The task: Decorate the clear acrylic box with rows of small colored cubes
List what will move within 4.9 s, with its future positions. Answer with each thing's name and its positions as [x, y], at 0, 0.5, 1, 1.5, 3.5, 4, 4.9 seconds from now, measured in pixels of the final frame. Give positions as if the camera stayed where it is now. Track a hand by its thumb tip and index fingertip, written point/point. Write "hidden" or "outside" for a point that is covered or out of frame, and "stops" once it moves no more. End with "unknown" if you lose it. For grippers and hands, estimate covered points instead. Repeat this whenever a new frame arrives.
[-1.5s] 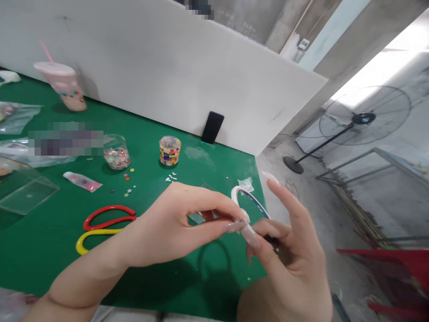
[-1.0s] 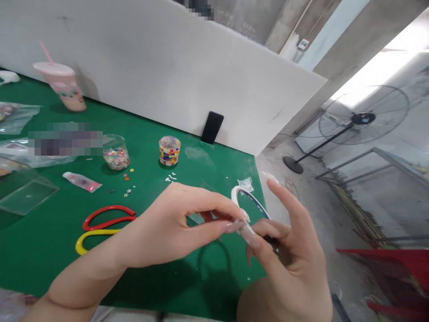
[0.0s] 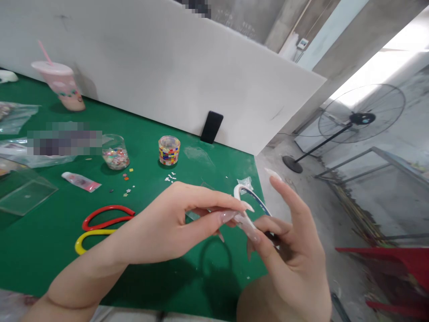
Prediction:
thin white roll of double-sided tape: [255, 211] [252, 213] [246, 217] [248, 220] hidden [221, 188] [221, 188]
short strip of double-sided tape: hidden hidden hidden hidden [227, 184] [243, 206] [249, 205]
left hand: [222, 214]/[250, 218] [235, 210]/[246, 211] [231, 206]/[241, 209] [223, 206]/[246, 210] [226, 187]/[227, 190] [236, 194]/[244, 205] [242, 209]/[263, 223]
right hand: [247, 222]/[269, 172] [245, 224]/[268, 173] [239, 226]/[260, 177] [231, 212]/[253, 172] [220, 174]/[222, 174] [244, 201]/[231, 224] [250, 218]/[255, 196]

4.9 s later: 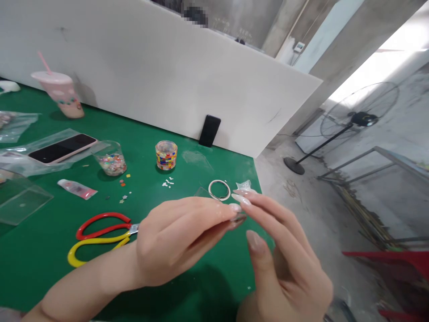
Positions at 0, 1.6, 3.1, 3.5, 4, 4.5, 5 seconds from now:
short strip of double-sided tape: [239, 215] hidden hidden [213, 299] [225, 303] [241, 291] [246, 284]
left hand: [232, 218]/[253, 235] [247, 317]/[247, 303] unknown

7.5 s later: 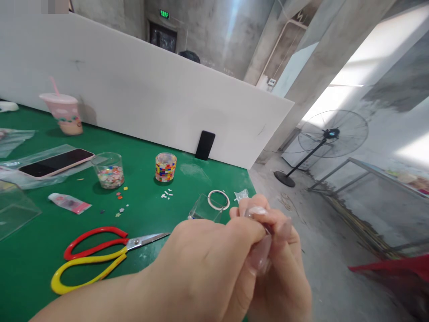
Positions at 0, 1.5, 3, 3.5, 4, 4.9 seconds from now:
short strip of double-sided tape: [266, 229] [254, 229] [250, 228] hidden hidden [254, 223]
left hand: [254, 239]/[255, 260] [241, 236]/[241, 260] [250, 226]/[238, 247] [263, 220]/[249, 260] [267, 226]/[230, 264] [235, 238]/[233, 261]
right hand: [273, 214]/[257, 229] [265, 219]/[245, 229] [252, 228]/[246, 230] [278, 254]/[229, 213] unknown

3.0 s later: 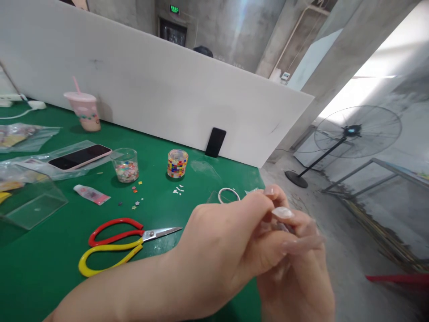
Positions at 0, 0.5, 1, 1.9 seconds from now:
left hand: [280, 225]/[266, 246] [299, 220]/[284, 260] [304, 226]/[264, 263] [262, 236]/[259, 260]
right hand: [286, 227]/[281, 229] [321, 257]/[264, 209] unknown

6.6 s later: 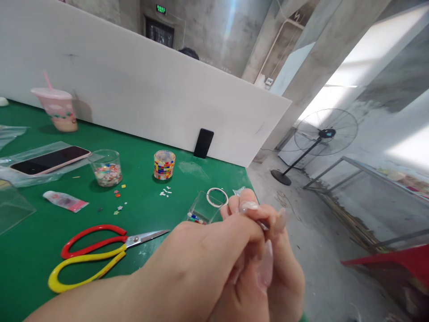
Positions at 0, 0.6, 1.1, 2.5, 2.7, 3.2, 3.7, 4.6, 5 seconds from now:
short strip of double-sided tape: [263, 226] [256, 221] [252, 221] [252, 221] [252, 223] [253, 221] stops
right hand: [277, 209]/[249, 218] [261, 214]/[243, 213] [251, 216]/[241, 211] [250, 215]/[240, 214] [250, 214]/[239, 211] [252, 213]/[240, 217] [255, 211]/[242, 216] [250, 211]/[236, 215] [254, 213]/[240, 212]

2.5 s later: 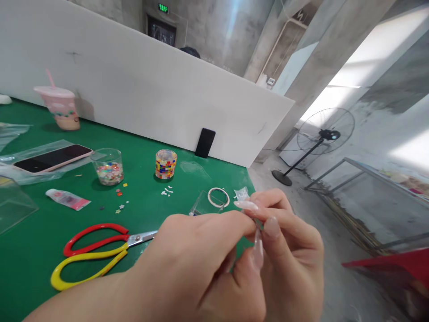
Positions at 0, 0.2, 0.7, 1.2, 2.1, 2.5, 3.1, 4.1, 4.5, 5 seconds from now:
left hand: [228, 235]/[239, 257] [226, 235]/[236, 258] [231, 233]/[235, 257] [233, 233]/[245, 248] [227, 236]/[248, 239] [225, 232]/[242, 247] [227, 230]/[226, 258] [227, 230]/[241, 245] [225, 233]/[231, 254] [227, 230]/[227, 252]
right hand: [257, 217]/[247, 216] [257, 216]/[246, 213] [259, 215]/[247, 219] [262, 213]/[249, 218] [257, 213]/[242, 217] [261, 215]/[246, 213] [263, 216]/[247, 216] [260, 211]/[245, 208] [256, 212]/[247, 208] [262, 210]/[245, 209]

